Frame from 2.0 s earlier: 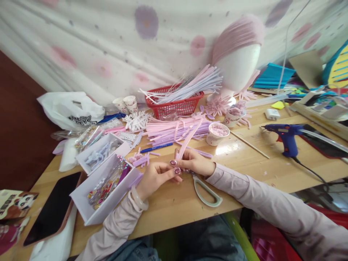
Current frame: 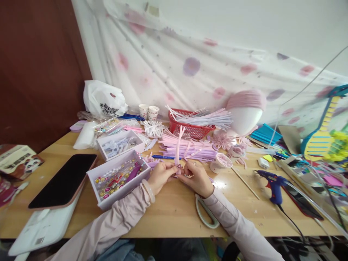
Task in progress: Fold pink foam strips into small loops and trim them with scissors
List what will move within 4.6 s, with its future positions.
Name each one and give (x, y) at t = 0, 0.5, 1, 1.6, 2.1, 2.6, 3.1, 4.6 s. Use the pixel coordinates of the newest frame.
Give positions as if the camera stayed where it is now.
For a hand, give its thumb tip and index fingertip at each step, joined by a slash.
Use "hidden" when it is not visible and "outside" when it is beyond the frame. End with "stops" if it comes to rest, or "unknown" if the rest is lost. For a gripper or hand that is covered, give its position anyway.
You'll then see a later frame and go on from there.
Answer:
white-handled scissors: (204, 210) (204, 210) (204, 210) (222, 192) (203, 182) (202, 178) (202, 181) (199, 182)
bunch of pink foam strips: (178, 151) (178, 151) (176, 152) (175, 147) (181, 149) (188, 159) (189, 164) (179, 170)
left hand: (183, 167)/(183, 170) (184, 168)/(184, 172) (182, 168)/(183, 170) (181, 164)/(182, 168) (184, 167)/(185, 171) (187, 178)/(186, 181) (188, 181)/(187, 185) (184, 171)/(182, 177)
right hand: (178, 174)/(189, 176) (178, 175)/(188, 177) (200, 188)/(202, 187) (227, 196)/(227, 201) (208, 198)/(191, 172) (210, 192)/(191, 175) (212, 193)/(193, 177) (194, 182)/(192, 178)

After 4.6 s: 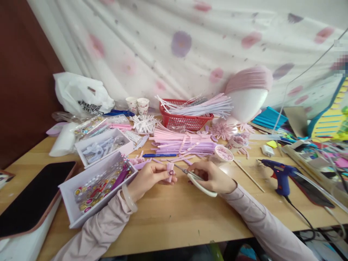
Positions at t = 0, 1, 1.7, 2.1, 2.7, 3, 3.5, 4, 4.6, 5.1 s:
white-handled scissors: (196, 181) (192, 190) (191, 187) stops
bunch of pink foam strips: (170, 171) (182, 174) (186, 178) (185, 176) (182, 181) (182, 182) (183, 182) (183, 183) (184, 184) (178, 163)
left hand: (176, 173)/(175, 179) (188, 179)/(187, 179) (188, 181)/(189, 183) (187, 181)/(187, 176) (185, 186)/(185, 182) (187, 188)/(185, 185) (187, 188)/(185, 186) (188, 189)/(186, 188) (189, 190)/(187, 188) (181, 173)/(182, 178)
right hand: (190, 182)/(188, 177) (189, 176)/(191, 179) (187, 175)/(186, 176) (188, 175)/(188, 173) (248, 146)/(247, 146) (239, 150)/(237, 149) (233, 151)/(233, 149) (230, 151)/(232, 151) (226, 150)/(228, 148) (188, 163)/(184, 163)

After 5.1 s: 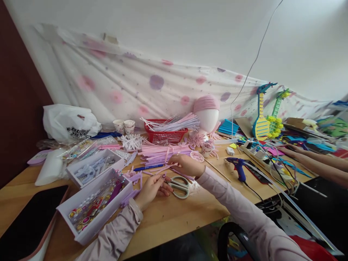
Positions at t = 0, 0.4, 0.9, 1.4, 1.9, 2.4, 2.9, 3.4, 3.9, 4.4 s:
bunch of pink foam strips: (165, 170) (165, 160) (167, 168) (170, 172) (173, 168) stops
left hand: (168, 176)/(170, 181) (162, 172)/(162, 176) (168, 176)/(169, 179) (174, 187)/(174, 184) (173, 186)/(171, 184) (172, 184)/(170, 186) (171, 182)/(170, 186) (172, 185)/(171, 187) (172, 183)/(171, 188) (171, 187)/(169, 188)
right hand: (173, 168)/(169, 169) (169, 165)/(170, 166) (166, 167)/(167, 167) (165, 171)/(168, 175) (166, 170)/(169, 175) (167, 172)/(170, 175) (167, 173)/(169, 174) stops

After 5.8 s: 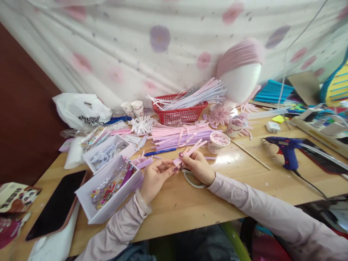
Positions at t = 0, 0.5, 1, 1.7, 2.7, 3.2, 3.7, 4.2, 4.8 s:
bunch of pink foam strips: (188, 153) (188, 154) (184, 157) (185, 157) (182, 158) (167, 155) (170, 155) (177, 154) (182, 160)
left hand: (176, 168)/(174, 163) (177, 170)/(176, 162) (179, 173)/(176, 166) (182, 179)/(180, 174) (185, 177)/(185, 179) (173, 165)/(178, 164) (178, 167)/(182, 167) (182, 173)/(187, 177) (185, 178)/(191, 180)
right hand: (181, 154)/(184, 158) (178, 156)/(181, 159) (178, 160)/(180, 165) (177, 161)/(181, 162) (176, 168)/(179, 169) (172, 172)/(175, 155) (173, 172)/(175, 156) (175, 170)/(176, 166) (176, 172)/(181, 171)

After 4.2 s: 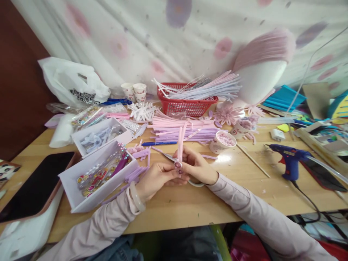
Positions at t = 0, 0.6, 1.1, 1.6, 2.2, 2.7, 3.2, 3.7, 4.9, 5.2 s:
white-handled scissors: (189, 173) (189, 173) (189, 173) (189, 173) (189, 173) (192, 173) (192, 169) (192, 164) (197, 175) (196, 173)
bunch of pink foam strips: (180, 149) (184, 157) (173, 152) (172, 152) (171, 150) (161, 141) (159, 142) (165, 142) (177, 160) (176, 160)
left hand: (184, 171)/(187, 174) (187, 177)/(192, 179) (180, 166)/(184, 167) (179, 165)/(182, 165) (180, 164)/(182, 166) (171, 157)/(173, 158) (167, 155)/(171, 156) (167, 162)/(174, 163) (175, 176)/(181, 178) (174, 175)/(180, 177)
right hand: (177, 166)/(177, 161) (177, 168)/(182, 167) (175, 182)/(175, 152) (171, 174)/(173, 147) (173, 172)/(176, 144) (199, 177)/(193, 172) unknown

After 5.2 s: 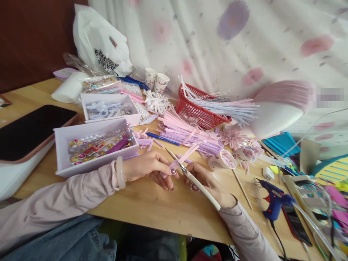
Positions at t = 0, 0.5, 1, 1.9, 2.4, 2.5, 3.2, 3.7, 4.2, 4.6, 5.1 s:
white-handled scissors: (195, 181) (196, 182) (193, 180) (192, 185) (190, 187) stops
bunch of pink foam strips: (180, 161) (178, 161) (174, 165) (178, 167) (177, 175) (176, 176) (171, 151) (174, 154) (174, 157) (175, 162) (174, 165)
left hand: (174, 174)/(179, 179) (173, 172)/(180, 176) (172, 172)/(179, 174) (183, 171)/(181, 180) (180, 185)/(176, 191) (179, 185)/(175, 191) (174, 154)/(176, 155) (176, 158)/(177, 158) (179, 161)/(177, 164) (180, 166)/(177, 169) (177, 166)/(172, 172)
right hand: (192, 188)/(190, 180) (190, 184)/(190, 181) (188, 184)/(189, 181) (183, 158)/(184, 163) (165, 149)/(169, 159) (169, 152)/(172, 158) (172, 160)/(171, 162) (185, 153)/(180, 156) (179, 154)/(177, 155) (180, 158)/(179, 156) (213, 147)/(209, 152)

